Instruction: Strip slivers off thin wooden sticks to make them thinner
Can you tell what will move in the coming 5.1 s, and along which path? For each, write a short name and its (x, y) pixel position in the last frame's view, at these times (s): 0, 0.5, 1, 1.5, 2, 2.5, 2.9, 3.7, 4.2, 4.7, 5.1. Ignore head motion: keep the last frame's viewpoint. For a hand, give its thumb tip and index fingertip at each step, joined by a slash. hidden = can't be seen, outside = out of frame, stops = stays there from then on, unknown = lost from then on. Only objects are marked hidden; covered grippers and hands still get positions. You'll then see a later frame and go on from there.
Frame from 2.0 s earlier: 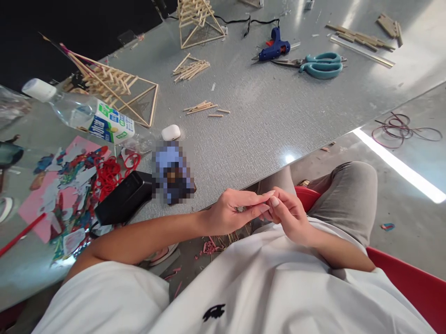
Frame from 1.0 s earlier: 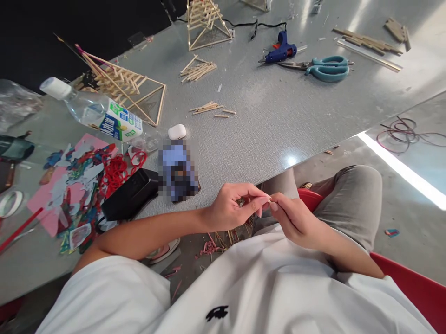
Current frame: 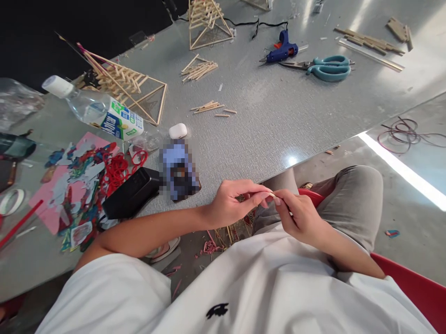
short thin wooden stick: (272, 195) (274, 201) (275, 204) (276, 200) (276, 201) (276, 205) (274, 206) (275, 201) (275, 204) stops
left hand: (267, 195)/(273, 198) (266, 201)/(275, 202) (266, 201)/(271, 204) (267, 201)/(272, 201) (266, 203)/(277, 203) (266, 204)/(272, 206) (264, 199)/(271, 202) (267, 202)/(274, 202) (266, 205)/(273, 206) (266, 203)/(272, 205) (261, 199)/(266, 204)
right hand: (276, 200)/(269, 204) (277, 204)/(271, 210) (279, 207)/(273, 211) (281, 205)/(275, 208) (280, 204)/(277, 212) (280, 206)/(275, 213) (280, 208)/(272, 212) (279, 204)/(274, 206) (280, 206)/(275, 212) stops

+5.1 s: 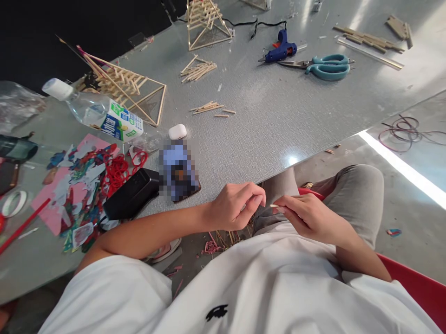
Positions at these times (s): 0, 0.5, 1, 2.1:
left hand: (261, 199)/(266, 203) (266, 206)/(276, 206) (266, 212)/(274, 212) (268, 232)/(249, 224)
right hand: (280, 208)/(274, 212) (282, 205)/(277, 213) (280, 210)/(278, 219) (252, 124)/(252, 128)

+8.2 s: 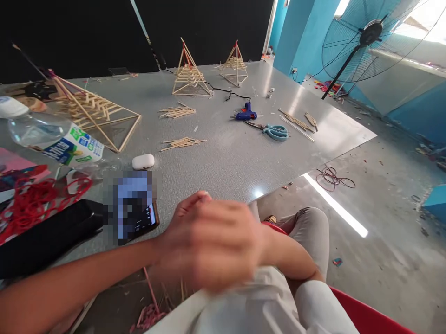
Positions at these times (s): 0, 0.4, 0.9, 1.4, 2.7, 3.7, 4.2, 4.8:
longer thin wooden stick: hidden (221, 200) (224, 206) (226, 209) hidden (226, 229) (226, 220) (220, 223)
left hand: (208, 195)/(206, 209) (228, 201)/(221, 214) (229, 208)/(231, 219) (230, 211)/(229, 225) (227, 217)/(231, 226) (222, 230)/(217, 241) (225, 223)/(229, 230) (228, 224)/(227, 233)

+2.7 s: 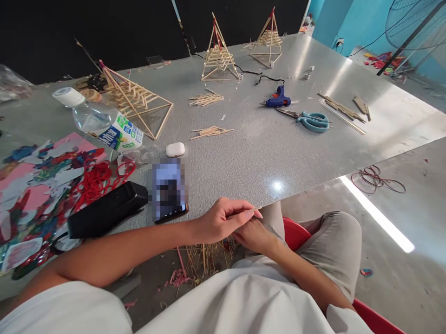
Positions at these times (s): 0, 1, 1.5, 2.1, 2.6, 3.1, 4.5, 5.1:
longer thin wooden stick: hidden (253, 227) (253, 218) (247, 219) (248, 222) (249, 225) (252, 229) (255, 230)
left hand: (255, 215)/(258, 224) (248, 227)/(243, 237) (252, 220)/(255, 227) (254, 222)/(253, 230) (254, 226)/(252, 234) (254, 228)/(254, 234) (254, 233)/(253, 239) (254, 232)/(251, 239)
right hand: (228, 228)/(230, 231) (262, 223)/(262, 236) (270, 215)/(271, 227) (267, 224)/(256, 218) (264, 224)/(257, 225) (262, 225)/(258, 228) (262, 230)/(259, 235) (261, 227)/(260, 232)

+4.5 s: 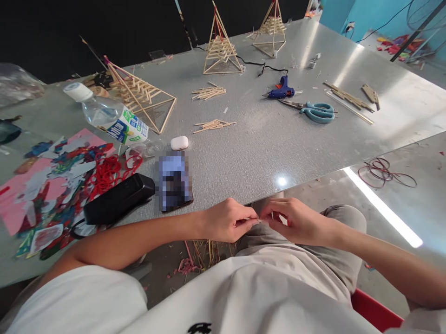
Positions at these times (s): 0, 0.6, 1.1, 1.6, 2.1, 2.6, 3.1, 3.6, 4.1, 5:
longer thin wooden stick: (254, 219) (257, 220) (257, 198) (256, 205) (257, 206) (259, 206) (258, 208) (260, 208) (258, 208) (253, 204)
left hand: (256, 222)/(255, 228) (255, 221)/(253, 229) (256, 201)/(260, 205) (255, 208)/(257, 209) (257, 210)/(259, 209) (254, 208)/(258, 211) (255, 210)/(259, 212) (256, 209)/(260, 212) (255, 211)/(258, 213) (256, 207)/(260, 202)
right hand: (264, 220)/(261, 224) (263, 217)/(262, 222) (237, 242)/(242, 244) (253, 222)/(255, 232) (272, 208)/(266, 216) (263, 208)/(265, 218) (259, 208)/(266, 219) (264, 210)/(265, 222) (257, 210)/(266, 221) (267, 206)/(260, 205)

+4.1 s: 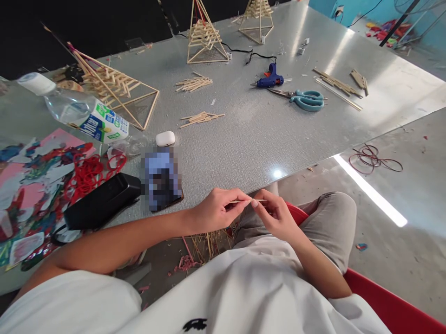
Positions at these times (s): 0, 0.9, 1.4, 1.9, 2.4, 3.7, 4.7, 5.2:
left hand: (247, 203)/(251, 205) (249, 200)/(252, 194) (248, 202)/(252, 196) (247, 203)/(254, 194) (249, 207)/(257, 183) (248, 203)/(259, 192) stops
right hand: (250, 202)/(259, 212) (260, 197)/(252, 197) (257, 201)/(254, 202) (255, 199)/(255, 202) (265, 196)/(264, 202) (258, 203)/(254, 205) (255, 203)/(252, 211) (252, 203)/(251, 213)

